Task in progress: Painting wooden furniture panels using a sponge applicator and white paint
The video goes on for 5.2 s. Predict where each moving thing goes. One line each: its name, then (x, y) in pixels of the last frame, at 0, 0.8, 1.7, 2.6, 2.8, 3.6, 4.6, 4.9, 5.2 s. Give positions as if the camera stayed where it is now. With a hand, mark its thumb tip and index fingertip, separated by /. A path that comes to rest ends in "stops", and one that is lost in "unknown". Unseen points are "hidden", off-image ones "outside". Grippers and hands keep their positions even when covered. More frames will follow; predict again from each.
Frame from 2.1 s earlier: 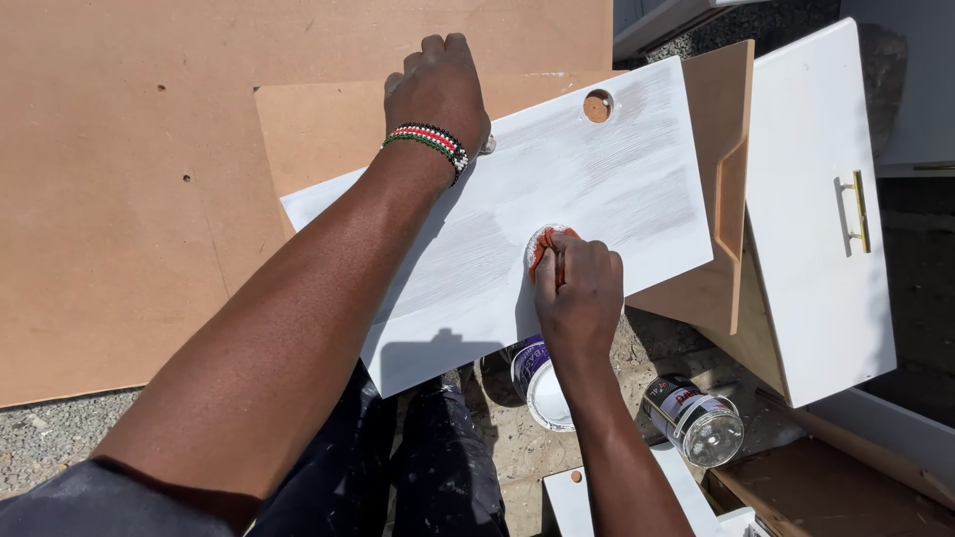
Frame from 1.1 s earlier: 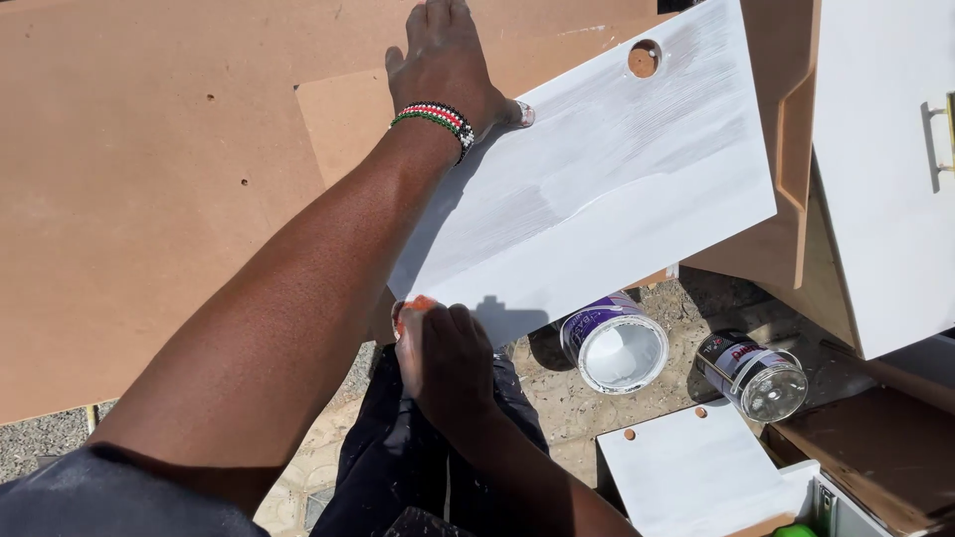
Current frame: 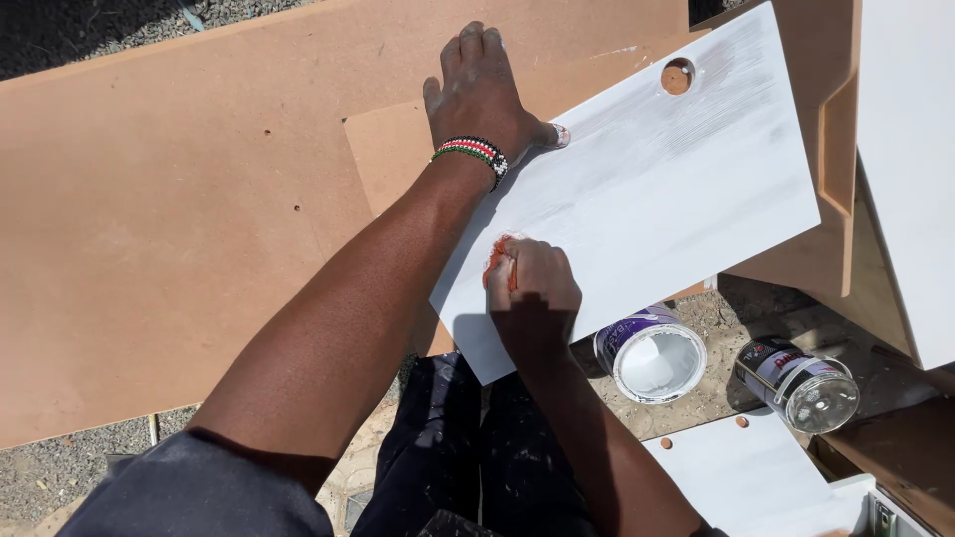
orange sponge paint applicator: (503, 260) (735, 361) (609, 350) (623, 387) (621, 378) (621, 373) (624, 349) (623, 352) (633, 376)
white painted panel with two hinge holes: (619, 194) (569, 294) stops
left hand: (559, 133)/(486, 29) (617, 267)/(616, 219) (610, 380)/(595, 353) (601, 370)/(592, 350) (595, 368)/(587, 349) (589, 364)/(586, 347) (582, 362)/(578, 350) (583, 363)/(582, 352) (587, 364)/(591, 355)
right hand: (529, 256)/(532, 244) (762, 364)/(752, 348) (621, 350)/(620, 345) (632, 372)/(632, 377) (629, 369)/(623, 373) (631, 374)/(629, 374) (626, 356)/(632, 348) (629, 357)/(631, 351) (643, 379)/(643, 374)

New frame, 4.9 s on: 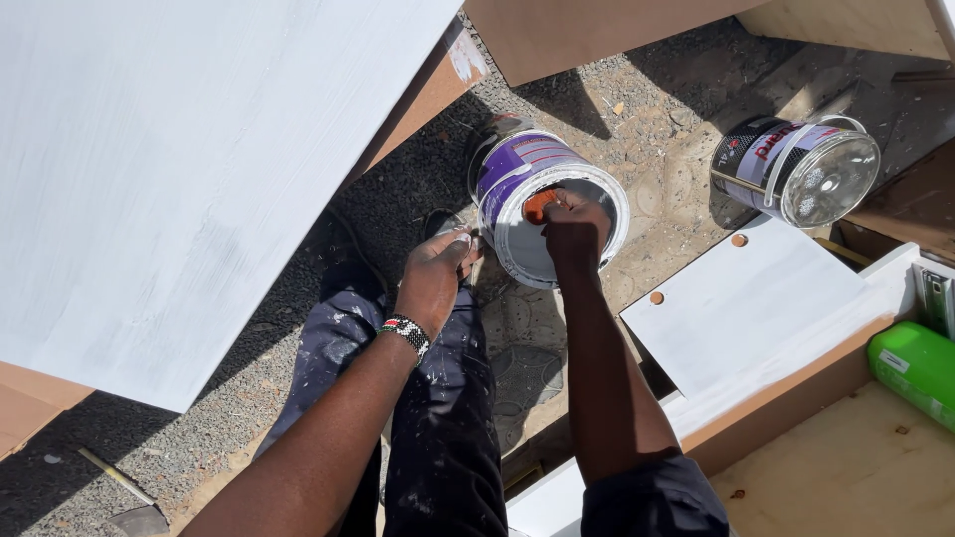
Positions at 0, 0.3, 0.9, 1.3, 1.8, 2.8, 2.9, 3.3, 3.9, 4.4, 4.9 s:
orange sponge paint applicator: (543, 206) (546, 230) (533, 237) (626, 206) outside outside outside outside outside outside outside
white painted panel with two hinge holes: (172, 157) (172, 157) (172, 157) (172, 157) (172, 157) (163, 17) (171, 22) (187, 51) (224, 60) (224, 107) (181, 99)
left hand: (461, 243)/(467, 229) (462, 242)/(474, 228) (470, 239)/(485, 232) (477, 312)/(489, 313) outside outside outside outside outside outside outside
right hand: (551, 209)/(554, 200) (558, 229)/(559, 223) (553, 221)/(551, 229) (644, 183)/(603, 187) outside outside outside outside outside outside outside

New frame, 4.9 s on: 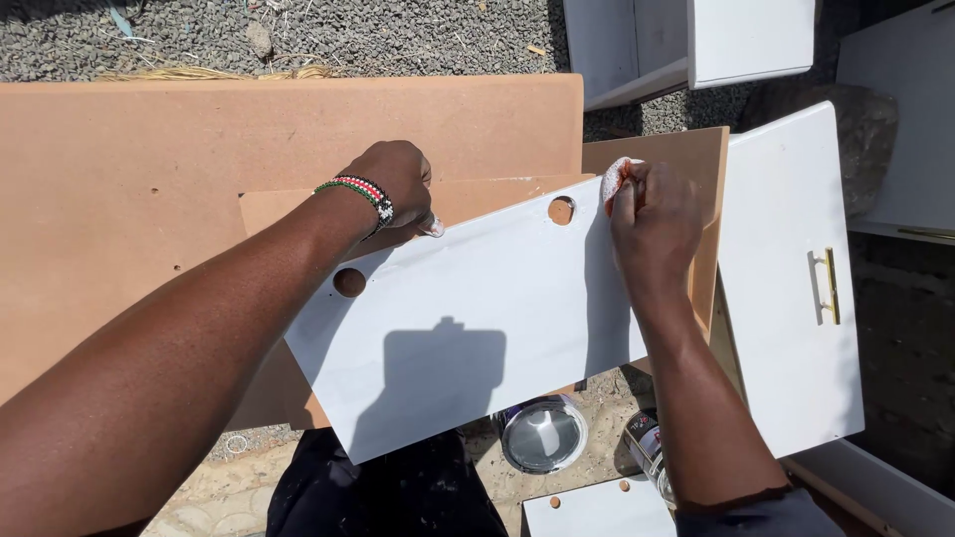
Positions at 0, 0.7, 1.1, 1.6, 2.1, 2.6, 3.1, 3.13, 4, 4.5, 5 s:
orange sponge paint applicator: (621, 183) (489, 217) (227, 356) (363, 319) (385, 354) (594, 398) (706, 311) (695, 311) (666, 343) (600, 446) (577, 440)
white painted panel with two hinge holes: (475, 310) (482, 301) (470, 298) (479, 290) (461, 294) (561, 303) (500, 300) (501, 301) (560, 324) (544, 317) (532, 335)
left hand: (422, 219)/(411, 211) (414, 219)/(415, 228) (416, 218)/(407, 237) (407, 213)/(409, 219) (333, 265)/(348, 236) (418, 260)/(425, 219) (534, 178)/(526, 167) (534, 177)/(528, 167) (419, 275)/(412, 274) (401, 297)/(399, 278) (382, 345)/(396, 328)
right hand: (611, 196)/(612, 184) (472, 244)/(471, 233) (231, 338)/(251, 330) (325, 326)/(336, 315) (383, 358)/(398, 338) (620, 405)/(627, 400) (720, 310)/(713, 311) (708, 311)/(699, 310) (697, 347)/(681, 316) (580, 464)/(593, 449) (592, 445)/(568, 424)

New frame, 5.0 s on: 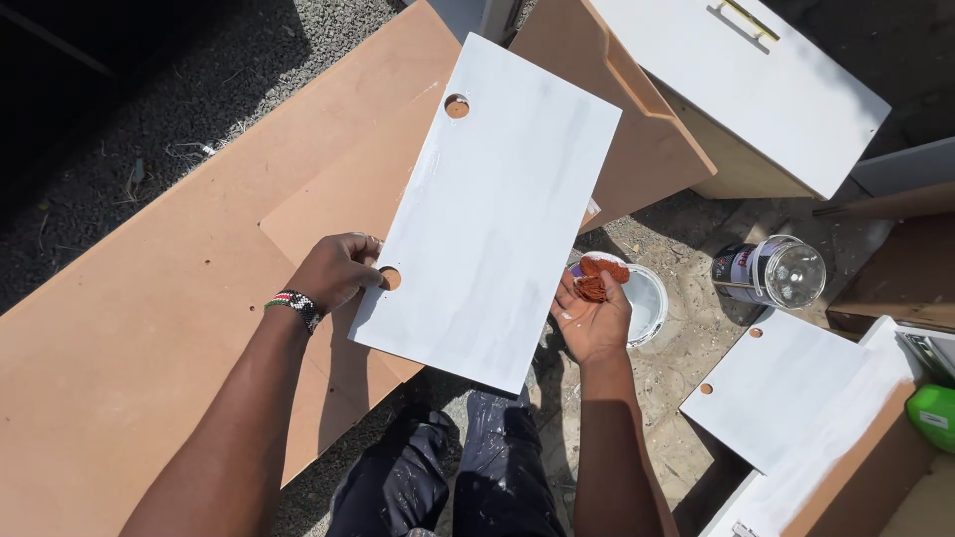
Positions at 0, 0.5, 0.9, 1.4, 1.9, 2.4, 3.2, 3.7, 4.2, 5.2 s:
orange sponge paint applicator: (598, 277) (785, 377) (860, 530) (744, 526) (713, 506) (700, 493) (695, 439) (685, 483) (672, 489) (654, 473)
white painted panel with two hinge holes: (489, 213) (632, 307) (713, 443) (659, 481) (648, 459) (642, 450) (620, 472) stops
left hand: (374, 286)/(380, 270) (547, 395)/(546, 362) (644, 467)/(644, 444) (618, 457)/(613, 462) (631, 453)/(621, 457) (626, 447)/(613, 442) (627, 432)/(625, 434) (641, 444)/(637, 450) (642, 447)/(637, 451) (592, 438)/(589, 446)
right hand: (611, 270)/(584, 272) (795, 382)/(774, 389) (856, 536)/outside (739, 520)/(742, 528) (704, 502)/(714, 511) (692, 492)/(702, 499) (704, 444)/(696, 436) (690, 488)/(686, 480) (677, 493)/(673, 488) (664, 480)/(651, 464)

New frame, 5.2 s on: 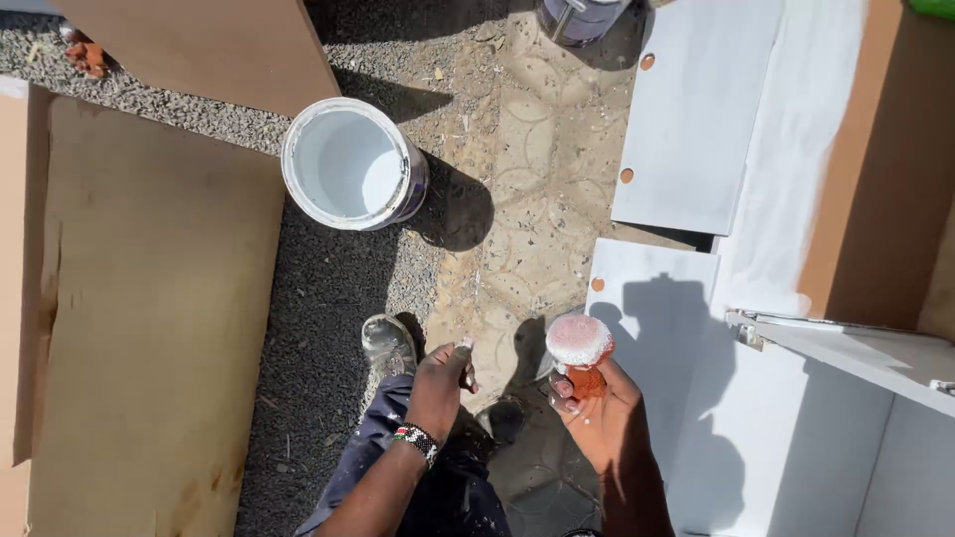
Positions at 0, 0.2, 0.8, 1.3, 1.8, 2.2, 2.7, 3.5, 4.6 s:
orange sponge paint applicator: (579, 348) (477, 331) (136, 111) outside outside hidden hidden (23, 220) outside
unpainted brown panel with recessed handle: (194, 48) (194, 48) (194, 48) (194, 48) (77, 42) outside outside (2, 331) outside
left hand: (467, 345)/(467, 363) (392, 345)/(388, 351) outside (27, 80)/(60, 90) outside/(8, 152) outside outside outside outside
right hand: (600, 351)/(569, 333) (507, 359)/(481, 320) (104, 199)/(109, 194) outside outside unknown

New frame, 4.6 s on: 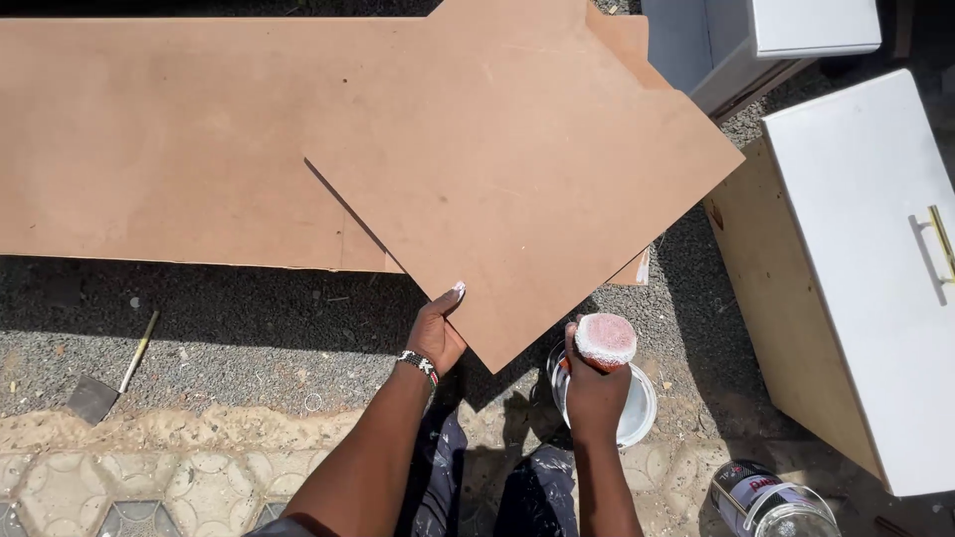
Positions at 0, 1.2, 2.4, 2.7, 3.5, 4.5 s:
orange sponge paint applicator: (604, 340) outside (606, 432) (604, 386) (597, 395) (605, 386)
unpainted brown panel with recessed handle: (515, 157) (618, 147) (527, 255) stops
left hand: (460, 289)/(464, 287) (460, 273)/(508, 222) (595, 384)/(612, 367) (564, 392)/(562, 386) (577, 368)/(574, 360) (581, 364)/(579, 357)
right hand: (568, 333)/(589, 338) outside (622, 425)/(619, 422) (603, 385)/(615, 381) (610, 388)/(607, 385) (614, 395)/(614, 386)

